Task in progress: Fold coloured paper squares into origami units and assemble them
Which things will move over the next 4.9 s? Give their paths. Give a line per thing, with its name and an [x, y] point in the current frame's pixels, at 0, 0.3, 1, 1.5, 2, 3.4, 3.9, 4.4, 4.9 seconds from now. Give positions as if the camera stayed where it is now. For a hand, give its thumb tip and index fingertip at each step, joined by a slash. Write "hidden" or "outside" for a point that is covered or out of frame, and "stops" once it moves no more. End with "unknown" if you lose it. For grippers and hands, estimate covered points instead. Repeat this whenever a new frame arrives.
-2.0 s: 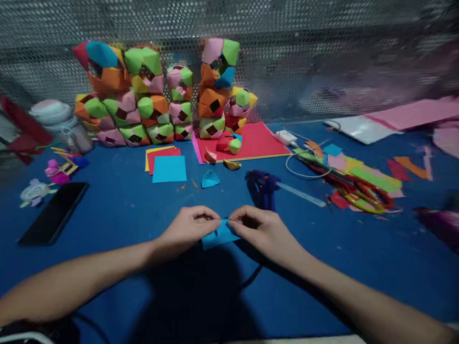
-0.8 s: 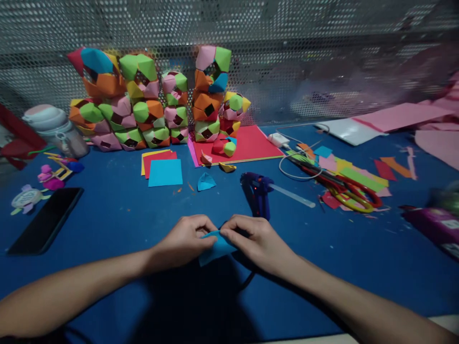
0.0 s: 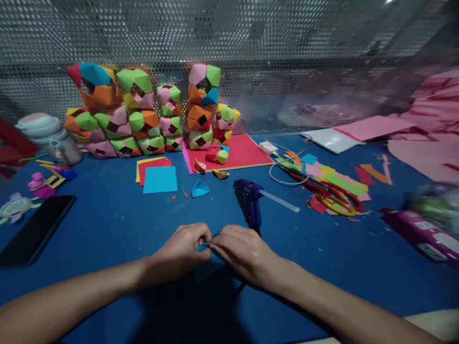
blue origami paper unit: [209, 263] [210, 239] [210, 235] [210, 240] [212, 241] [213, 244] [214, 243] [214, 244] [215, 249]
left hand: [206, 250]/[209, 248] [207, 231]/[201, 231] [206, 228]/[198, 229] [206, 231]/[198, 231] [206, 231]/[200, 232] [206, 238]/[200, 236] [208, 236]/[200, 236] [209, 237]/[202, 237] [211, 239]/[205, 238]
right hand: [217, 248]/[211, 251] [214, 233]/[215, 215] [215, 229]/[216, 221] [219, 232]/[207, 230] [212, 232]/[208, 225] [218, 228]/[218, 233] [228, 206]/[217, 215] [223, 210]/[212, 232] [213, 233]/[214, 239]

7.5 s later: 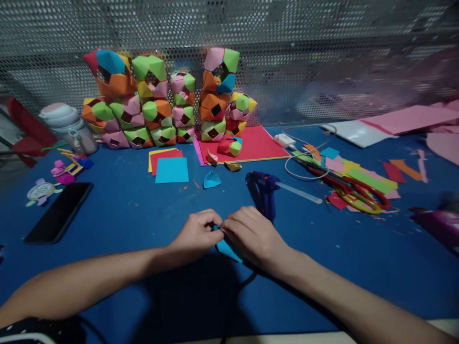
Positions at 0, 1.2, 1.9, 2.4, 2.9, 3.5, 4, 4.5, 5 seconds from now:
blue origami paper unit: [227, 246] [219, 227] [221, 230] [224, 229] [223, 228] [224, 225] [218, 223] stops
left hand: [221, 233]/[224, 235] [224, 225]/[216, 222] [224, 228]/[217, 223] [226, 226]/[219, 222] [224, 222]/[217, 220] [233, 231]/[223, 221] [218, 221]/[216, 217] stops
right hand: [227, 229]/[222, 232] [231, 225]/[229, 227] [224, 219]/[225, 224] [224, 220]/[227, 223] [226, 216]/[224, 227] [230, 216]/[228, 222] [227, 220]/[220, 223] [227, 219]/[227, 227] [226, 224]/[222, 222]

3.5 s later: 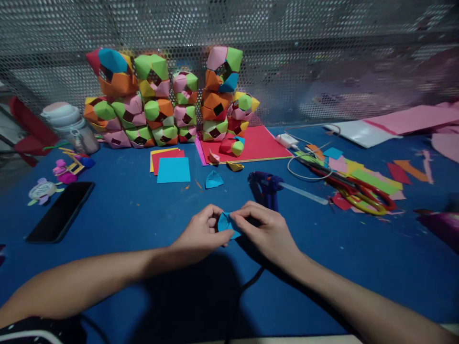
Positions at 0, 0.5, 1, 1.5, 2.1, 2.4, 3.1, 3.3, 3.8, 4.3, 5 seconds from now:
blue origami paper unit: [227, 226] [221, 224] [222, 225] [221, 224] [220, 224] [224, 223] [226, 226] [225, 226] [226, 227] [226, 230] [227, 235]
left hand: [236, 231]/[225, 222] [221, 221]/[218, 217] [224, 223]/[222, 219] [223, 221]/[219, 219] [219, 218]/[217, 215] [227, 223]/[224, 214] [223, 214]/[229, 214] [223, 215]/[228, 217] [225, 216]/[228, 222] [225, 218]/[225, 225] [228, 222]/[224, 228]
right hand: [233, 216]/[231, 222] [230, 220]/[223, 223] [230, 219]/[230, 227] [229, 224]/[225, 223] [230, 222]/[226, 216] [231, 216]/[236, 228] [231, 215]/[229, 221] [232, 213]/[228, 220] [230, 215]/[228, 221] stops

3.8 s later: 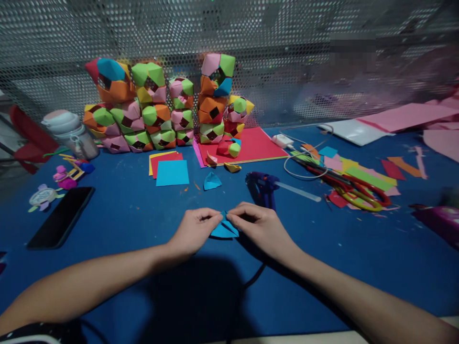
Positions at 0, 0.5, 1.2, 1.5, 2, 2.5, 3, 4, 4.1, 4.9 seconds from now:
blue origami paper unit: [224, 227] [225, 231] [226, 235] [221, 227] [219, 228] [222, 235] [216, 225] [215, 229] [216, 227] [211, 229]
left hand: [223, 216]/[226, 222] [224, 219]/[224, 226] [227, 223]/[223, 228] [221, 215]/[219, 220] [221, 225]/[222, 223] [223, 231]/[224, 232] [218, 220]/[218, 216] [217, 227]/[220, 226] [219, 225]/[222, 226] [211, 223]/[211, 226]
right hand: [228, 216]/[227, 222] [227, 218]/[226, 224] [228, 217]/[228, 224] [227, 219]/[232, 226] [226, 223]/[231, 231] [227, 223]/[223, 228] [226, 220]/[232, 229] [222, 229]/[232, 235] [224, 232]/[234, 235] [218, 228]/[225, 233]

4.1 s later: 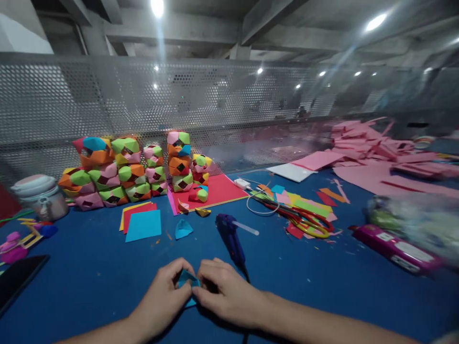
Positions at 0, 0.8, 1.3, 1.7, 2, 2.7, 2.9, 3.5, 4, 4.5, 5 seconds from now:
blue origami paper unit: [189, 287] [186, 290] [184, 289] [176, 273] [174, 272] [180, 273] [181, 273] [180, 273] [170, 250] [179, 262] [183, 275]
left hand: [192, 284]/[195, 284] [185, 283]/[185, 286] [185, 273]/[183, 280] [177, 262]/[175, 266] [174, 260]/[171, 263] unknown
right hand: [198, 292]/[208, 295] [193, 289]/[201, 294] [189, 293]/[194, 289] [224, 340]/[235, 325] outside/[252, 335] [265, 338]/outside [268, 339]/outside [266, 301]/[250, 297] [215, 296]/[212, 312] [201, 264]/[195, 260] [195, 272]/[203, 293]

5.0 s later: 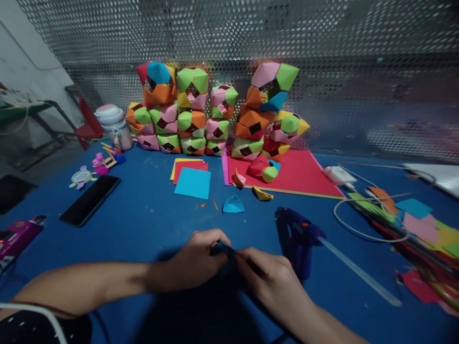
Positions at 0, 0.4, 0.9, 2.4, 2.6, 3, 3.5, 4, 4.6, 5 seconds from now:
blue origami paper unit: [225, 250] [225, 249] [230, 220] [228, 217] stops
red paper square: [189, 167] [189, 167] [191, 169] [175, 151] [166, 147] [184, 144] [238, 245] [242, 255] [234, 271] [223, 276]
flat blue paper square: [193, 183] [193, 183] [193, 183] [176, 185] [162, 198] stops
left hand: [224, 255]/[229, 257] [230, 250]/[230, 254] [183, 177]/[184, 169] [163, 161]/[165, 163] [151, 153]/[153, 154] [164, 154]/[156, 145] [221, 228]/[221, 215] [227, 235]/[225, 248] [215, 242]/[218, 247] [206, 243]/[211, 252]
right hand: [240, 256]/[243, 276] [236, 252]/[234, 267] [235, 243]/[233, 222] [240, 259]/[231, 239] [239, 261]/[230, 241] [237, 257]/[230, 237] [260, 244]/[267, 217] [276, 270]/[265, 270] [251, 269]/[246, 264] [240, 282]/[234, 279]

